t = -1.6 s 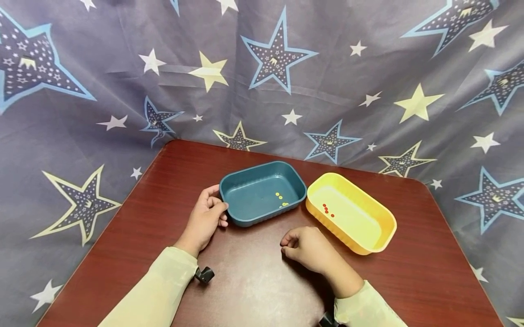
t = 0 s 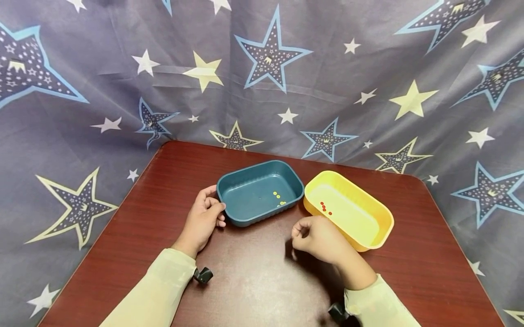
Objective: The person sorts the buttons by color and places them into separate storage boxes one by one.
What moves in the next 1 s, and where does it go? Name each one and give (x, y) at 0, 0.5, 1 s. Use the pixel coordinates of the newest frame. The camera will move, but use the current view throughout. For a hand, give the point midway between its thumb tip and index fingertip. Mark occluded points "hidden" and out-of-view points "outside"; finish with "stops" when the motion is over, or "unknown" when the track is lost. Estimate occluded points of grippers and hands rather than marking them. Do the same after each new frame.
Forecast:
small red button: (292, 239) (310, 219) (329, 197)
right hand: (291, 240) (307, 222) (325, 198)

